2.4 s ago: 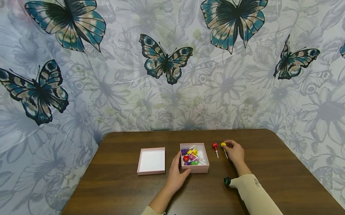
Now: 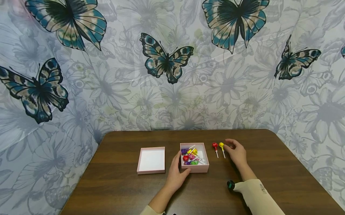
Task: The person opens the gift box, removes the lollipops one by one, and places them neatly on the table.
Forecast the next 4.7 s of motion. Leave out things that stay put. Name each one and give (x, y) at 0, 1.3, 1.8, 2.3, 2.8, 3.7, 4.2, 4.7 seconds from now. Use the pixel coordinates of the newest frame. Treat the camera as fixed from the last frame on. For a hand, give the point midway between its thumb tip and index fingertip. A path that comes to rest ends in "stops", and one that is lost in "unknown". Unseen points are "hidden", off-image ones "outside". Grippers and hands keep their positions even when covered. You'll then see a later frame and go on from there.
right hand: (226, 144) (208, 147) (201, 154) (195, 156) (193, 162) (193, 164) stops

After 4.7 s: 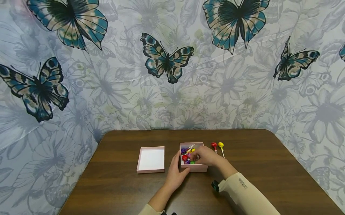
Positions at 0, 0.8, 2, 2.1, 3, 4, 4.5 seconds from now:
green lollipop: (192, 162) (193, 162) (192, 153) (192, 152) (197, 145) (209, 140) (220, 137)
right hand: (193, 164) (193, 164) (191, 154) (191, 152) (197, 144) (210, 140) (221, 137)

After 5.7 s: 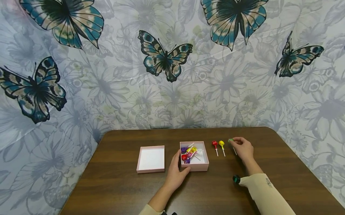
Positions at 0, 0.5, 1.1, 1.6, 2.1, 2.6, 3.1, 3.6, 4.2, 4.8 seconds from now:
right hand: (233, 140) (232, 142) (232, 143) (233, 143) (235, 143) (236, 141) (226, 135) (211, 140) (197, 148) (192, 153)

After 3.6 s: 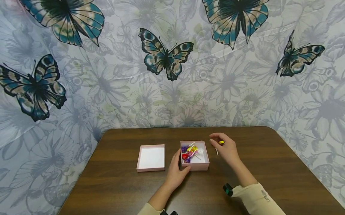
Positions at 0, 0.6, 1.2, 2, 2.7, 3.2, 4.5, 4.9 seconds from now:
right hand: (211, 139) (198, 147) (192, 152) (188, 158) (187, 162) (187, 163) (187, 159) (188, 154)

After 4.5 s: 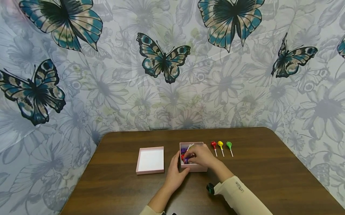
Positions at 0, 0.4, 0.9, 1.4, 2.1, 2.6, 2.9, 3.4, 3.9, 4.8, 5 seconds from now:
purple lollipop: (187, 160) (188, 156) (194, 150) (199, 145) (208, 142) (217, 140) (224, 139) (232, 140) (236, 140) (237, 143) (237, 143)
right hand: (186, 161) (187, 156) (193, 151) (199, 146) (210, 143) (219, 141) (226, 140) (235, 140) (239, 141) (240, 144) (239, 144)

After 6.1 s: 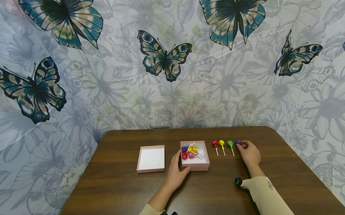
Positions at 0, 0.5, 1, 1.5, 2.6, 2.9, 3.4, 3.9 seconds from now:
right hand: (241, 144) (241, 144) (243, 143) (242, 140) (219, 136) (214, 138) (205, 143) (197, 147)

